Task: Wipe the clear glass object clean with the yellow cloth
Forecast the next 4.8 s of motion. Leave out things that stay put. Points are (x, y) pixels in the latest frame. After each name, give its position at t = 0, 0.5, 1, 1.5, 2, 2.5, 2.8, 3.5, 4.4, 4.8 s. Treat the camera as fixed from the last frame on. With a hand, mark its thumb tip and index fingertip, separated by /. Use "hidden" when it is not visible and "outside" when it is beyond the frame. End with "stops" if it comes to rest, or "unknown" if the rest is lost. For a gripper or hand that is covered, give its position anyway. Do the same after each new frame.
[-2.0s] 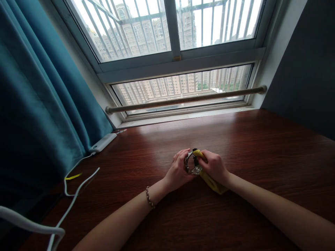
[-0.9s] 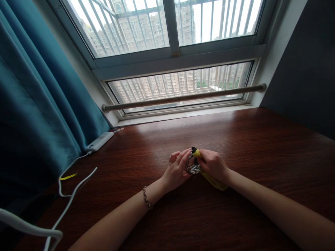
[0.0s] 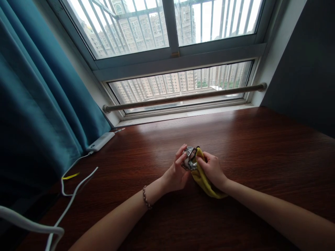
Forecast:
clear glass ashtray: (191, 159) (188, 160) (190, 162) (193, 166) (192, 167) (188, 161) (185, 159) (192, 159) (187, 162) (191, 161)
yellow cloth: (203, 178) (204, 178) (205, 180) (211, 176) (208, 179) (204, 184) (203, 182) (209, 177) (204, 181) (208, 181)
left hand: (190, 171)/(188, 154) (194, 170)/(184, 150) (195, 174)/(188, 154) (198, 178)/(191, 153) (195, 177)/(187, 158) (194, 171)/(183, 152) (193, 170)/(179, 151) (193, 170)/(187, 150) (194, 173)/(180, 154) (192, 172)/(185, 149)
right hand: (197, 156)/(200, 162) (195, 157)/(201, 163) (195, 159)/(199, 164) (198, 158)/(200, 160) (196, 153)/(194, 155) (194, 157)/(195, 162) (191, 159)/(191, 162) (198, 155)/(202, 158) (192, 159)/(193, 158) (198, 156)/(201, 157)

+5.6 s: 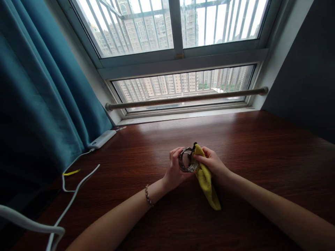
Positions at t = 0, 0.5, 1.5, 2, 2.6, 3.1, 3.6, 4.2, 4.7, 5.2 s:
yellow cloth: (206, 178) (210, 179) (195, 182) (203, 180) (204, 176) (206, 176) (200, 178) (203, 175) (202, 177) (200, 181)
left hand: (195, 172)/(183, 150) (195, 173)/(181, 149) (192, 171)/(186, 153) (195, 172)/(189, 151) (193, 172)/(188, 153) (197, 178)/(187, 153) (192, 171)/(181, 153) (192, 171)/(190, 151) (194, 174)/(187, 155) (195, 174)/(187, 156)
right hand: (195, 156)/(197, 155) (196, 159)/(192, 155) (195, 159)/(198, 165) (200, 157)/(202, 159) (200, 155)/(202, 158) (197, 158)/(199, 156) (193, 159)/(193, 159) (202, 155)/(203, 157) (196, 158)/(201, 160) (194, 160)/(198, 163)

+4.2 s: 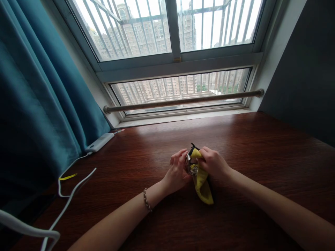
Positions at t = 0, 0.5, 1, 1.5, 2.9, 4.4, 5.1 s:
yellow cloth: (201, 178) (200, 180) (199, 183) (198, 185) (200, 179) (200, 178) (194, 185)
left hand: (191, 173)/(188, 153) (193, 176)/(185, 157) (193, 176)/(185, 158) (193, 176)/(183, 160) (193, 175)/(182, 153) (192, 173)/(188, 155) (191, 176)/(185, 158)
right hand: (200, 157)/(202, 159) (195, 160)/(199, 162) (193, 162)/(196, 166) (191, 165)/(193, 169) (195, 155)/(194, 158) (198, 157)/(201, 160) (190, 164)/(192, 165)

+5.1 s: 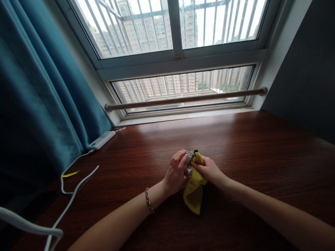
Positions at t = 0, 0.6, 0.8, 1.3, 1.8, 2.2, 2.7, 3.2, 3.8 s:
clear glass ashtray: (189, 163) (189, 163) (189, 163) (190, 163) (188, 162) (170, 147) stops
yellow cloth: (195, 184) (195, 184) (195, 184) (195, 184) (195, 183) (222, 126) (246, 154) (246, 152) (235, 151)
left hand: (192, 174)/(187, 157) (193, 175)/(188, 156) (193, 174)/(188, 156) (193, 174)/(188, 155) (192, 171)/(183, 153) (176, 150)/(167, 145) (170, 148)/(167, 146) (170, 148)/(168, 146) (174, 150)/(168, 146)
right hand: (192, 163)/(193, 164) (192, 163)/(193, 164) (193, 164)/(193, 163) (193, 163)/(192, 163) (193, 160)/(194, 162) (238, 125)/(234, 124) (272, 157)/(274, 153) (251, 137)/(246, 136) (231, 152)/(235, 145)

